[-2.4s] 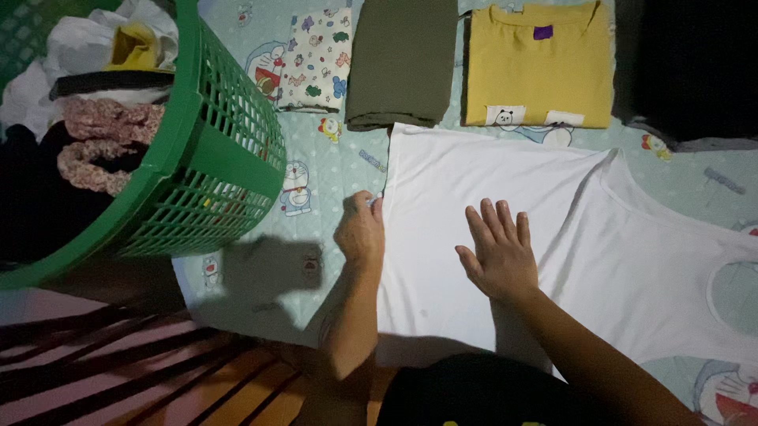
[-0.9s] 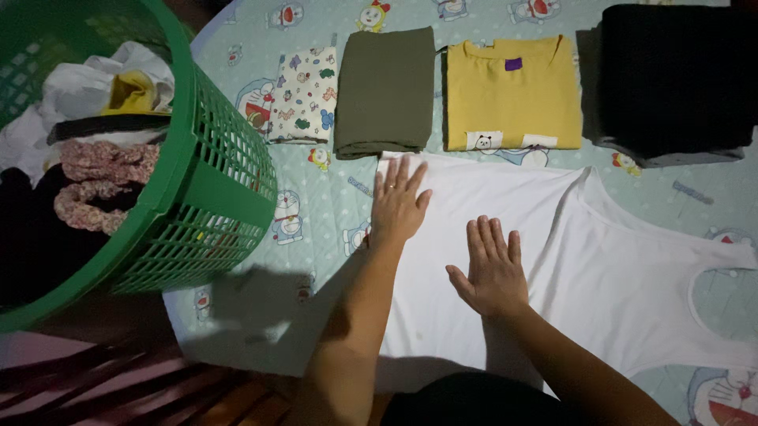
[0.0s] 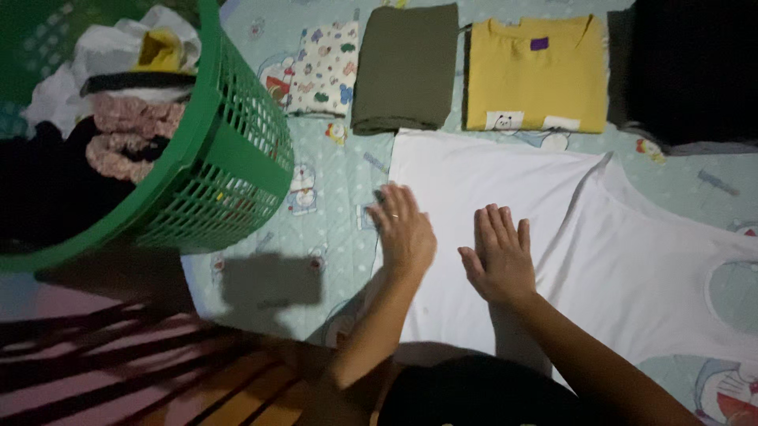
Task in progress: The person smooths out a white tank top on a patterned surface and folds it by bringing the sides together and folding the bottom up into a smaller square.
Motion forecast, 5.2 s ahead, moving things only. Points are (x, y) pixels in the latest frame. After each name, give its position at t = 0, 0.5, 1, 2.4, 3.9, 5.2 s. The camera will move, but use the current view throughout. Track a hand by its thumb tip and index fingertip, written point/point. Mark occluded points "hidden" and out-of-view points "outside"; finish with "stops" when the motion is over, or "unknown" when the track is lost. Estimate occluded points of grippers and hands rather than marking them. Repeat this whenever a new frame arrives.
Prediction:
white tank top: (545, 251) (544, 257) (548, 266) (546, 259) (534, 261) (543, 255)
left hand: (428, 214)/(402, 187) (434, 279)/(406, 249) (387, 306)/(352, 284) (512, 294)/(498, 249) (579, 257)/(579, 215) (617, 207)/(609, 159)
right hand: (463, 249)/(485, 210) (448, 290)/(465, 245) (446, 311)/(464, 262) (623, 299)/(696, 286) outside outside

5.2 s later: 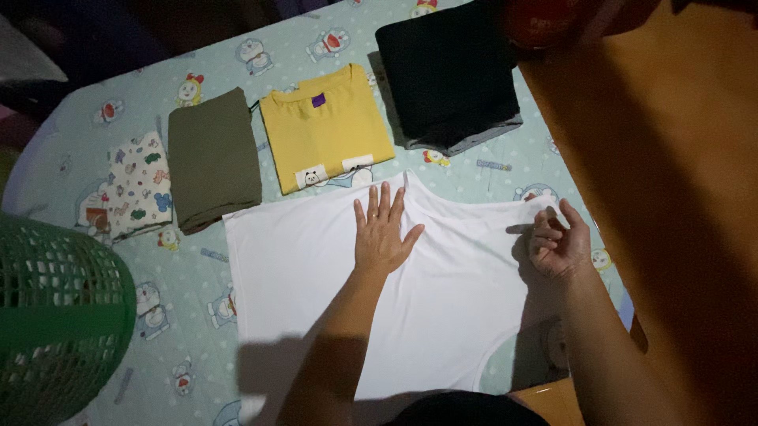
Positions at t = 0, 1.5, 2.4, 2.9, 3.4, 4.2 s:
white tank top: (385, 290) (387, 308) (376, 308) (383, 315) (396, 321) (401, 325)
left hand: (421, 226)/(398, 188) (405, 346)/(404, 308) outside/(427, 391) outside/(432, 391) outside/(457, 401) outside
right hand: (564, 204)/(551, 214) (490, 322)/(488, 311) outside/(430, 399) outside outside/(464, 418) outside

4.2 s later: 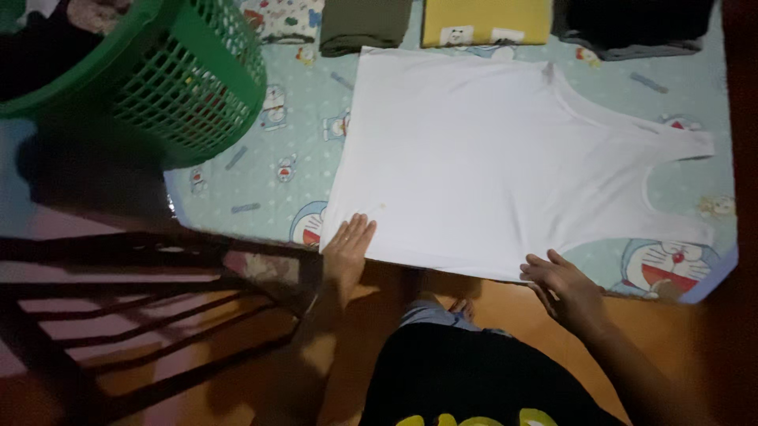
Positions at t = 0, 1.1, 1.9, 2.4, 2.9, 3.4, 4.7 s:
white tank top: (503, 163) (501, 126) (499, 114) (499, 119) (499, 118) (497, 124) (496, 127)
left hand: (359, 237)/(372, 222) (340, 147)/(334, 155) (354, 117)/(348, 122) (356, 117)/(348, 121) (352, 116)/(343, 114) (455, 168)/(460, 147) (470, 168)/(466, 134)
right hand: (529, 282)/(525, 272) (568, 175)/(569, 180) (551, 138)/(554, 154) (546, 144)/(560, 151) (562, 151)/(576, 143) (459, 166)/(458, 150) (539, 205)/(591, 181)

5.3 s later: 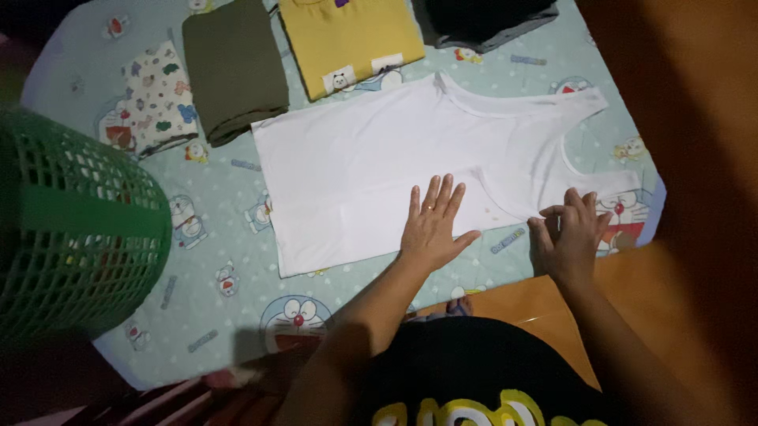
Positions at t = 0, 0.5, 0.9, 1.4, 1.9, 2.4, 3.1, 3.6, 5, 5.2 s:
white tank top: (415, 168) (417, 164) (420, 167) (422, 169) (429, 170) (430, 171) (427, 169) (425, 171) (426, 163) (424, 163)
left hand: (477, 231)/(460, 185) (456, 218)/(448, 186) (441, 225)/(438, 194) (428, 243)/(409, 202) (359, 239)/(355, 213) (346, 236)/(321, 208) (291, 294)/(287, 296) (297, 290)/(290, 290) (352, 234)/(335, 208) (346, 235)/(325, 206)
right hand: (533, 222)/(547, 214) (548, 225)/(548, 199) (435, 243)/(439, 199) (450, 240)/(470, 192) (392, 236)/(379, 215) (361, 253)/(348, 216) (351, 267)/(338, 222) (351, 267)/(340, 222) (353, 263)/(343, 213) (350, 263)/(343, 212)

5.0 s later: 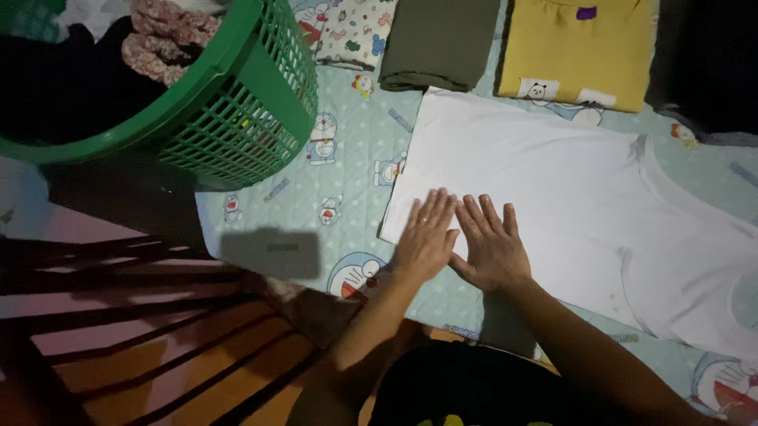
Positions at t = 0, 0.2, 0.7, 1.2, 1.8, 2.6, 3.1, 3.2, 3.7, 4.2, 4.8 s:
white tank top: (574, 204) (574, 203) (577, 208) (572, 204) (574, 202) (575, 205) (568, 223) (564, 230) (554, 245) (558, 247) (560, 250)
left hand: (456, 227)/(453, 195) (451, 225)/(445, 189) (404, 250)/(422, 218) (403, 239)/(420, 221) (394, 229)/(420, 212) (392, 233)/(422, 216) (384, 258)/(410, 239) (384, 271)/(406, 248) (376, 287)/(398, 271) (385, 279)/(402, 268) (479, 291)/(490, 271)
right hand: (445, 254)/(461, 204) (444, 252)/(462, 203) (440, 258)/(467, 208) (438, 265)/(463, 209) (450, 262)/(468, 216) (612, 302)/(615, 257) (606, 328)/(612, 286) (602, 331)/(607, 292) (629, 347)/(602, 310) (596, 348)/(599, 313) (509, 310)/(501, 278)

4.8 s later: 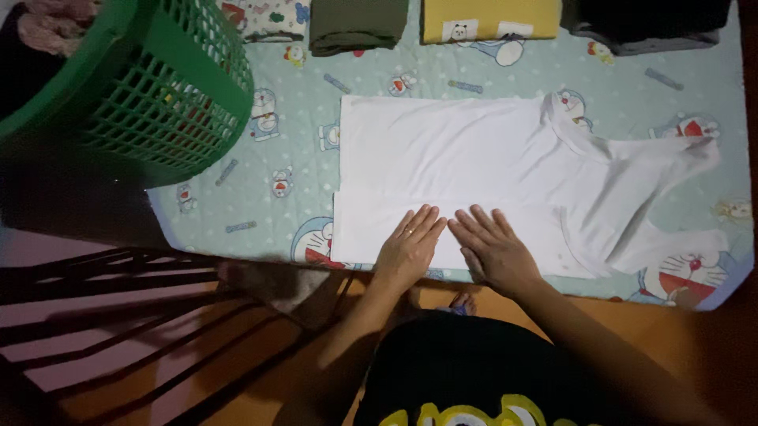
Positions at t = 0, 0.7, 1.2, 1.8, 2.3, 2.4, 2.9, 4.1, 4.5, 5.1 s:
white tank top: (503, 183) (502, 186) (499, 184) (498, 171) (496, 170) (494, 170) (482, 168) (484, 151) stops
left hand: (435, 237)/(443, 216) (384, 233)/(373, 199) (405, 222)/(415, 202) (403, 184)/(392, 148) (382, 145)/(364, 110) (376, 134)/(358, 101) (343, 88)/(339, 71) (352, 81)/(352, 73) (381, 114)/(375, 88) (396, 117)/(383, 85)
right hand: (465, 250)/(454, 221) (494, 245)/(511, 202) (434, 229)/(428, 206) (441, 186)/(447, 148) (494, 150)/(517, 113) (503, 142)/(528, 107) (542, 97)/(552, 88) (530, 77)/(544, 60) (392, 126)/(387, 112) (444, 87)/(472, 50)

